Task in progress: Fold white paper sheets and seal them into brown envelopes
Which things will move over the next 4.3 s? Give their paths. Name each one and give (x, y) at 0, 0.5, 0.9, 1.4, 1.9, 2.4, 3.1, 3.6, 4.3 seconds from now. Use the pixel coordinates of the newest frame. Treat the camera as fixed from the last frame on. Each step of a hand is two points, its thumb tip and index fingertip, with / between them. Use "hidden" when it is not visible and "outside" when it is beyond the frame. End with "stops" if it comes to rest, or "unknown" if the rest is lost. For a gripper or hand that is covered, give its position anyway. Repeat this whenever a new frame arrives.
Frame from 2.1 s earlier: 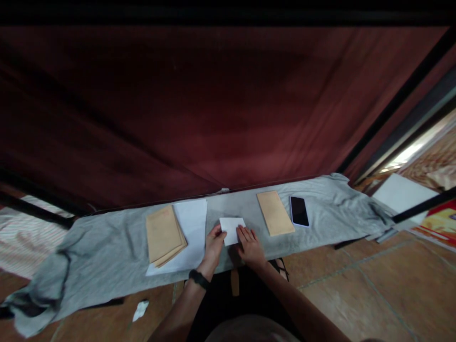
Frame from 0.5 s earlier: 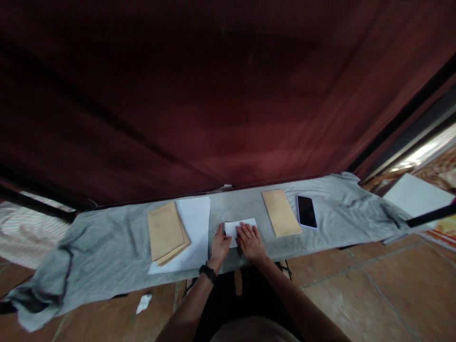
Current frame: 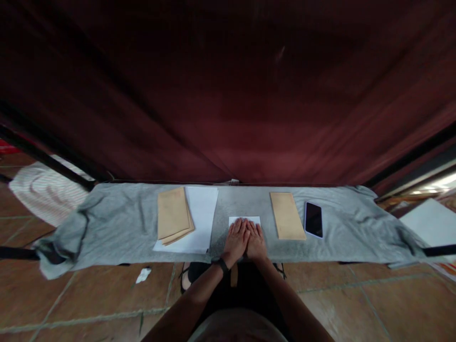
left hand: (247, 233)/(246, 221) (240, 236)/(236, 221) (241, 237)/(238, 222) (240, 238)/(238, 223) (240, 237)/(236, 222) (254, 240)/(248, 223) (243, 254)/(243, 234) unknown
right hand: (244, 238)/(241, 224) (249, 234)/(251, 221) (257, 235)/(260, 222) (245, 237)/(245, 225) (252, 238)/(255, 224) (254, 239)/(255, 224) (245, 245)/(243, 231) (255, 248)/(257, 232) (244, 237)/(244, 224)

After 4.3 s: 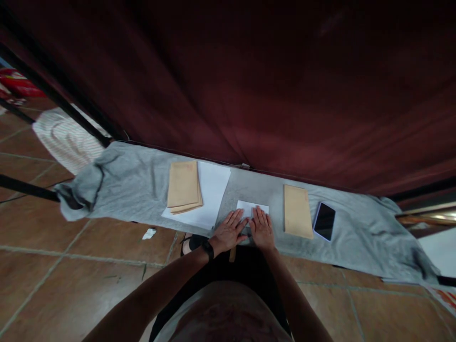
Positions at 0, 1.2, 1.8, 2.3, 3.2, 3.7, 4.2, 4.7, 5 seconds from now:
left hand: (248, 238)/(249, 220) (252, 220)/(249, 205) (247, 220)/(245, 205) (245, 221)/(250, 208) (245, 225)/(244, 211) (238, 225)/(246, 219) (242, 222)/(247, 220) (243, 206)/(241, 211) (243, 205)/(242, 207)
right hand: (252, 222)/(254, 210) (258, 223)/(262, 210) (268, 225)/(271, 214) (249, 225)/(249, 213) (267, 225)/(269, 214) (261, 228)/(262, 217) (262, 225)/(257, 216) (273, 209)/(270, 206) (260, 214)/(259, 204)

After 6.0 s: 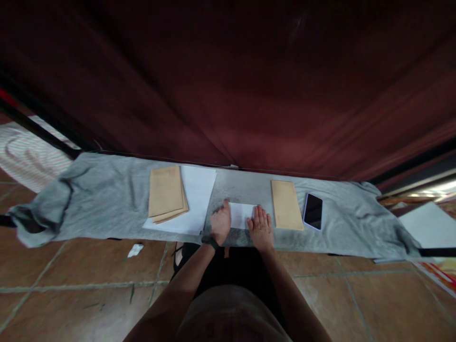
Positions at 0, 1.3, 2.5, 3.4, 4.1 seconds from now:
left hand: (227, 209)/(225, 202) (239, 222)/(231, 206) (228, 220)/(231, 211) (230, 223)/(234, 216) (245, 220)/(244, 207)
right hand: (249, 221)/(255, 208) (253, 211)/(251, 203) (253, 228)/(248, 225) (256, 230)/(250, 226) (253, 225)/(251, 215)

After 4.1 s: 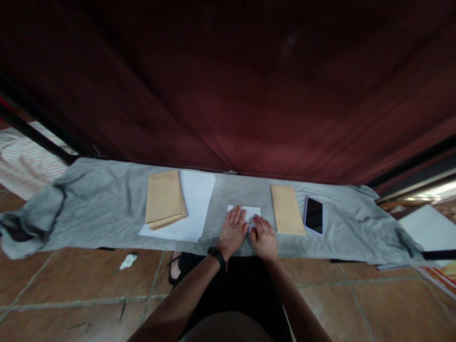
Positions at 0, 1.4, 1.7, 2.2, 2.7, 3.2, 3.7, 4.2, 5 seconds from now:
left hand: (246, 225)/(245, 212) (159, 214)/(148, 205) (169, 219)/(162, 206) (219, 238)/(223, 223) (166, 226)/(165, 215) (229, 229)/(230, 216) (236, 225)/(239, 215) (234, 223)/(234, 209) (230, 218)/(226, 204)
right hand: (254, 231)/(252, 220) (244, 225)/(246, 213) (243, 224)/(246, 212) (243, 224)/(246, 211) (244, 224)/(246, 212) (243, 224)/(246, 212) (246, 220)/(246, 210) (240, 221)/(243, 210) (245, 224)/(248, 209)

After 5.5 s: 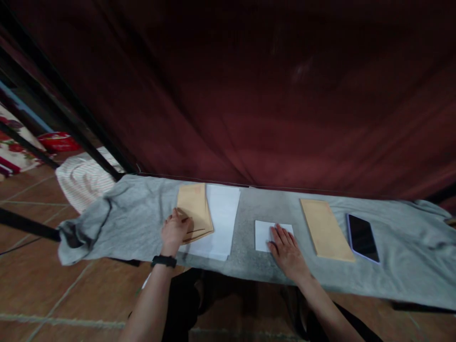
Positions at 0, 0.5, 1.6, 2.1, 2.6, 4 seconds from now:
brown envelope: (192, 206) hidden (238, 212) (247, 214) (261, 212) (261, 227)
right hand: (271, 245)/(272, 229) (271, 244)/(272, 229) (275, 234)/(272, 227) (272, 227)/(269, 226) (275, 227)/(273, 229) (283, 228)/(279, 225)

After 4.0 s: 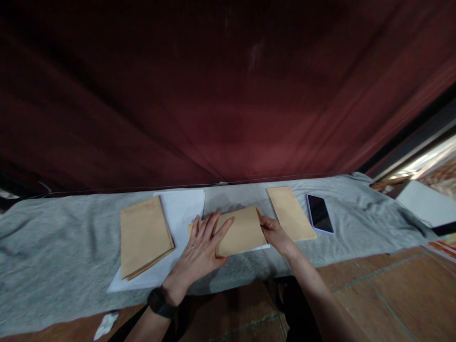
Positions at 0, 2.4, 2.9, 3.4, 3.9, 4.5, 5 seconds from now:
folded white paper: (255, 248) (255, 248) (255, 248) (255, 248) (255, 248) (245, 237) (248, 236)
brown envelope: (228, 233) (234, 249) (233, 243) (231, 246) (229, 241) (201, 233) (201, 234)
left hand: (223, 252)/(231, 221) (227, 264)/(246, 241) (224, 257)/(243, 232) (226, 255)/(244, 235) (225, 255)/(239, 228) (205, 247)/(205, 214) (204, 248)/(207, 215)

